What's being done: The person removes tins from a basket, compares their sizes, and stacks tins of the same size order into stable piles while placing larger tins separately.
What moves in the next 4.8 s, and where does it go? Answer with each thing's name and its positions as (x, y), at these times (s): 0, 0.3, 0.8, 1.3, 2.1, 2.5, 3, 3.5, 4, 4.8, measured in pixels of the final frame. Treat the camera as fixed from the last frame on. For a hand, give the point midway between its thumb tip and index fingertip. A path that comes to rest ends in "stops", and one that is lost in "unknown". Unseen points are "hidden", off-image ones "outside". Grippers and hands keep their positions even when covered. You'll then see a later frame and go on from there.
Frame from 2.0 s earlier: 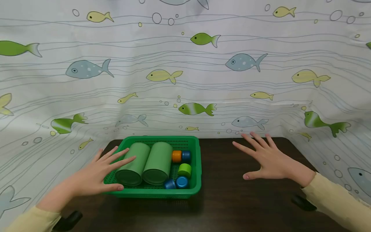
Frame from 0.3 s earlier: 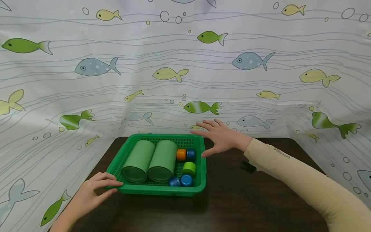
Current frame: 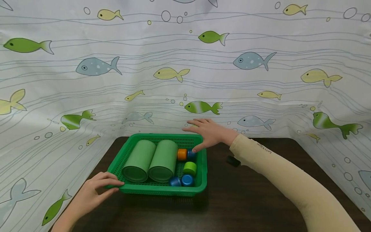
small orange tin: (182, 155) (182, 155) (182, 155) (182, 155) (182, 157) (182, 154) (188, 140) (204, 132) (216, 142) (219, 165)
right hand: (184, 141) (175, 140) (171, 143) (176, 150) (178, 157) (178, 154) (184, 141) (200, 132) (212, 143) (216, 167)

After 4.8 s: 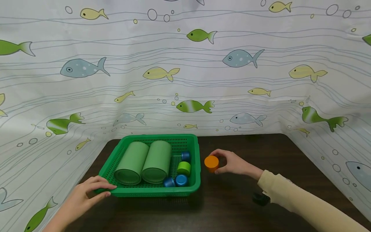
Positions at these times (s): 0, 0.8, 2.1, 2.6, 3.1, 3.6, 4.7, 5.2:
small orange tin: (212, 164) (214, 174) stops
right hand: (209, 165) (210, 176) (211, 176) (210, 172) (202, 153) (183, 146) (177, 155) (179, 160)

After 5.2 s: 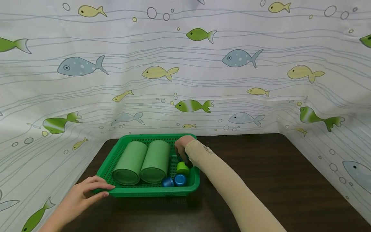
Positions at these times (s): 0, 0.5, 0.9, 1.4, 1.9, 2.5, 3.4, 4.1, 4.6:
small blue tin: (181, 157) (181, 152) (189, 147) (203, 149) (212, 153) (214, 160) (214, 166) stops
right hand: (177, 160) (176, 153) (185, 148) (199, 150) (208, 155) (210, 162) (211, 168) (211, 168) (208, 160)

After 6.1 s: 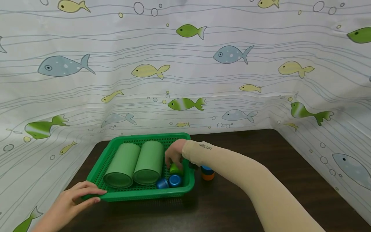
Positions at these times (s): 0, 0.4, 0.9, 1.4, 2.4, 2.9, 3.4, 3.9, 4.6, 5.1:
small lime green tin: (176, 169) (176, 169) (175, 156) (194, 142) (209, 155) (208, 159) stops
right hand: (171, 172) (170, 172) (170, 157) (189, 145) (205, 156) (205, 158) (205, 159) (205, 160) (205, 159) (194, 151)

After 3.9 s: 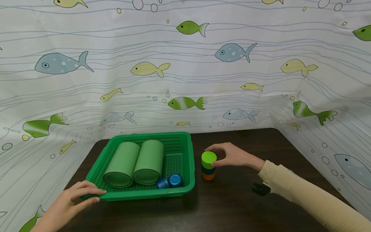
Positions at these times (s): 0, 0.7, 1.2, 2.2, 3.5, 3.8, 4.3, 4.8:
small blue tin: (162, 184) (162, 184) (162, 184) (162, 184) (163, 184) (164, 183) (169, 166) (179, 153)
right hand: (206, 160) (206, 159) (195, 151) (162, 169) (158, 189) (158, 186) (163, 168) (174, 156)

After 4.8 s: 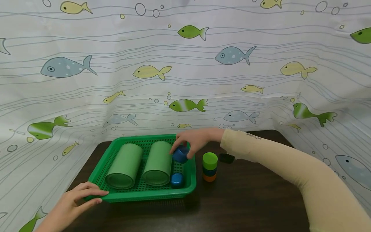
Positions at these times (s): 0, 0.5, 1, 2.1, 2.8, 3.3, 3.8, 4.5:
small blue tin: (181, 154) (194, 148) (203, 147) (210, 152) stops
right hand: (175, 157) (188, 149) (196, 148) (204, 153) (205, 154) (205, 154) (205, 155) (195, 154)

